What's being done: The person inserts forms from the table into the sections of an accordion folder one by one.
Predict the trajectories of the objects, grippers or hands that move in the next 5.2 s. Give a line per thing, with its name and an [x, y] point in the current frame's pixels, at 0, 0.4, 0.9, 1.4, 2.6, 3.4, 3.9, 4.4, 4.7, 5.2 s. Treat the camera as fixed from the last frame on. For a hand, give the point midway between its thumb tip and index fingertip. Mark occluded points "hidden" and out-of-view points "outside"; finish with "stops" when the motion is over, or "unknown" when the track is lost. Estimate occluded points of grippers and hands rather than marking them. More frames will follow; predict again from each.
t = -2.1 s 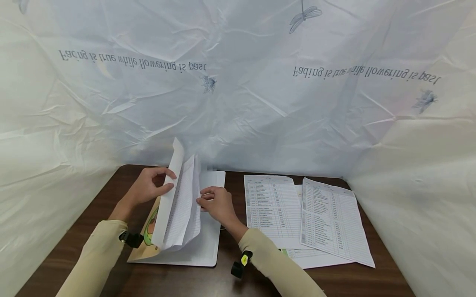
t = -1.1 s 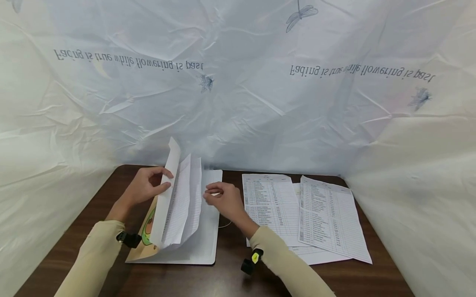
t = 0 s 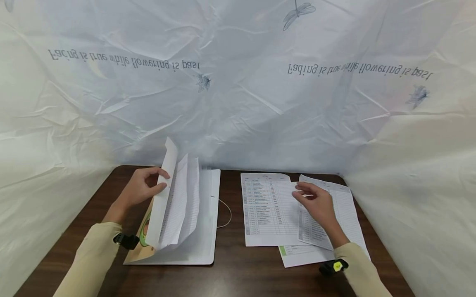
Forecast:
white printed form: [329, 215] [329, 215] [329, 215] [329, 215] [328, 217] [326, 217] [326, 217] [328, 216] [330, 212] [332, 204]
right hand: [298, 190] [324, 196] [347, 205] [360, 215] [360, 221] [360, 221] [360, 223] [364, 222] [366, 217] [371, 207]

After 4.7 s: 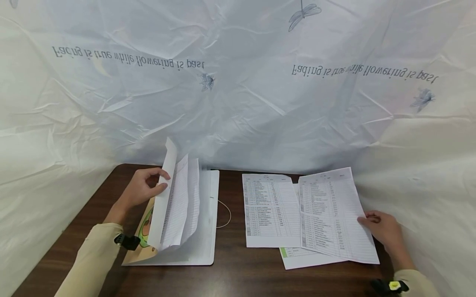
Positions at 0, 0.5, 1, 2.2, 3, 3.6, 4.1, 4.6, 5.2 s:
white printed form: [332, 214] [335, 206] [330, 196] [284, 190] [257, 193] [243, 197] [235, 197] [228, 196] [219, 197]
right hand: [368, 220] [373, 210] [368, 201] [317, 191] [288, 192] [274, 193] [265, 191] [257, 191] [248, 194]

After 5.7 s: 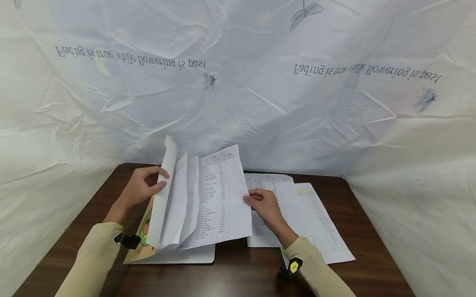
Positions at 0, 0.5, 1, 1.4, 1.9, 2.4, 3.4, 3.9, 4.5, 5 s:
white printed form: [216, 200] [211, 202] [207, 203] [208, 205] [205, 205] stops
right hand: [245, 197] [238, 198] [227, 201] [221, 203] [212, 203] [204, 206] [207, 207] [235, 194] [278, 190] [295, 195]

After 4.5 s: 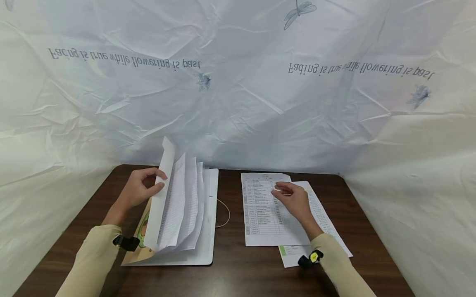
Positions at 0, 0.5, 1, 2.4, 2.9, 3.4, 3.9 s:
right hand: [275, 189] [292, 194] [299, 201] [298, 203] [299, 203] [301, 201] [307, 198]

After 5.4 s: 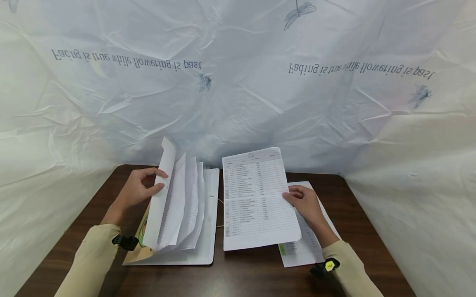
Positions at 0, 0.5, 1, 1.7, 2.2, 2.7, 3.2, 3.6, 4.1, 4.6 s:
white printed form: [257, 198] [247, 203] [242, 204] [238, 203] [234, 203] [227, 202] stops
right hand: [287, 193] [276, 196] [271, 195] [266, 193] [262, 193] [254, 195] stops

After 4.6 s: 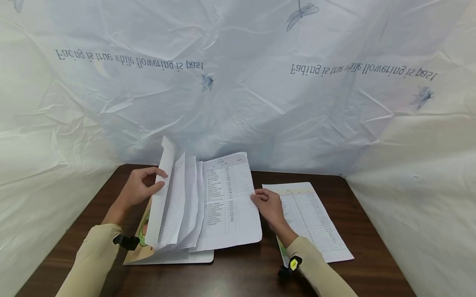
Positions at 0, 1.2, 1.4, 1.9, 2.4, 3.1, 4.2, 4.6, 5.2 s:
white printed form: [225, 203] [222, 204] [223, 204] [223, 203] [223, 204] [223, 202] [217, 203] [215, 205] [210, 205]
right hand: [253, 195] [251, 197] [252, 198] [250, 195] [249, 197] [250, 195] [246, 200] [242, 199] [235, 200]

